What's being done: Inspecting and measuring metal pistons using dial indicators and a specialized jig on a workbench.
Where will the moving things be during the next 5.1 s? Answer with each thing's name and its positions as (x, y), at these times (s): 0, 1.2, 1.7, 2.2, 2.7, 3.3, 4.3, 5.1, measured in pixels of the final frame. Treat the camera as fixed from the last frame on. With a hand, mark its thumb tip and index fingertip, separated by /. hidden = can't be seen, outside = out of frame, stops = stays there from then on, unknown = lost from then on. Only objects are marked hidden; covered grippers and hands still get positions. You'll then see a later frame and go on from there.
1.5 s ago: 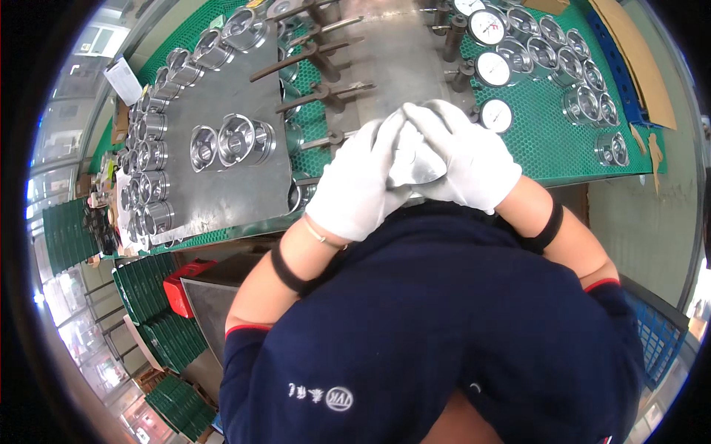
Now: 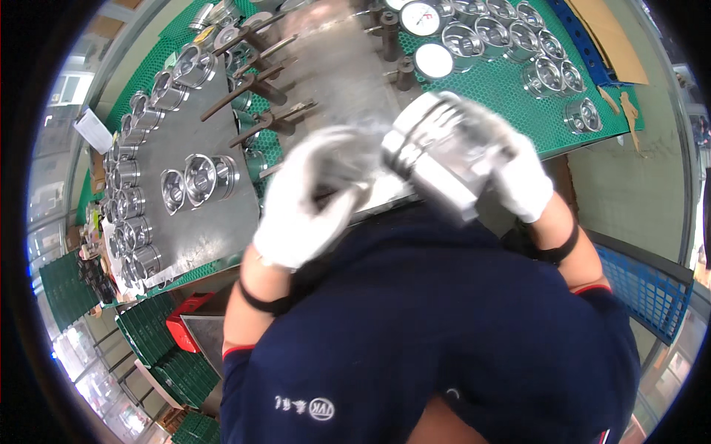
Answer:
shiny metal piston: (444, 151) (511, 73) stops
shiny metal piston: (210, 179) (351, 180) (374, 143) (369, 121) (398, 161) (482, 91) (478, 78) (478, 78)
shiny metal piston: (176, 190) (176, 190) (176, 190) (176, 190) (176, 190) (185, 188) (361, 161) (364, 122)
left hand: (343, 185)/(352, 139) (303, 195)/(309, 176) (378, 173)/(350, 109) (381, 153)/(351, 87) (371, 171)/(363, 129) (188, 207)/(176, 205) (352, 190)/(333, 135) (374, 154)/(346, 89)
right hand: (475, 148)/(457, 100) (378, 217)/(356, 112) (401, 179)/(401, 124) (400, 183)/(407, 135) (427, 172)/(420, 111) (483, 101)/(479, 104) (382, 190)/(364, 111) (403, 184)/(408, 136)

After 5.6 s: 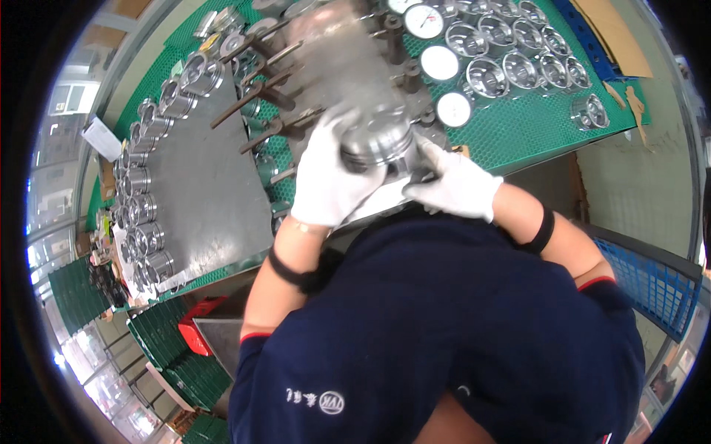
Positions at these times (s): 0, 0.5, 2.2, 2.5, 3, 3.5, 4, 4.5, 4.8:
shiny metal piston: (378, 142) (556, 110) hidden hidden (558, 111) stops
shiny metal piston: (157, 266) (157, 266) (222, 231) (223, 244) (307, 226) (356, 156) (358, 129) (360, 128) (365, 127)
shiny metal piston: (138, 274) (138, 274) (188, 213) (193, 210) stops
left hand: (377, 163)/(352, 112) (245, 187)/(238, 166) (207, 233)/(192, 220) (217, 238)/(195, 223) (337, 216)/(306, 153) (379, 181)/(345, 119) (383, 162)/(343, 99) stops
right hand: (414, 181)/(414, 135) (560, 122)/(556, 120) (542, 115)/(552, 97) (541, 84)/(552, 68) (368, 245)/(337, 127) (406, 181)/(393, 120) (410, 183)/(412, 137) stops

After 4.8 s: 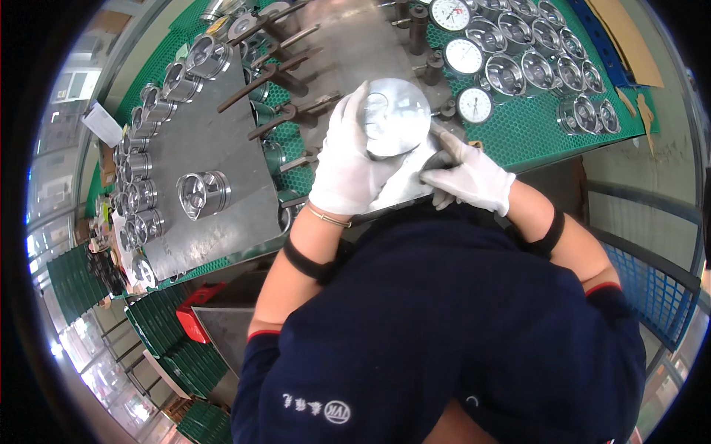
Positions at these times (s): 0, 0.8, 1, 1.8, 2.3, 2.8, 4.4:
shiny metal piston: (394, 117) (554, 120) (551, 120) (551, 120) (551, 120) (551, 120) hidden
shiny metal piston: (202, 194) (205, 188) (201, 199) (387, 160) (397, 128) (394, 117) hidden
left hand: (408, 151)/(364, 85) (217, 190)/(199, 194) (213, 211)/(196, 210) (357, 187)/(349, 137) (417, 163)/(378, 92) (400, 147)/(372, 82) (329, 283)/(318, 268)
right hand: (427, 176)/(430, 129) (551, 128)/(549, 131) (557, 129)/(576, 123) (406, 192)/(383, 117) (427, 183)/(433, 137) (425, 176)/(430, 127) (542, 122)/(541, 101)

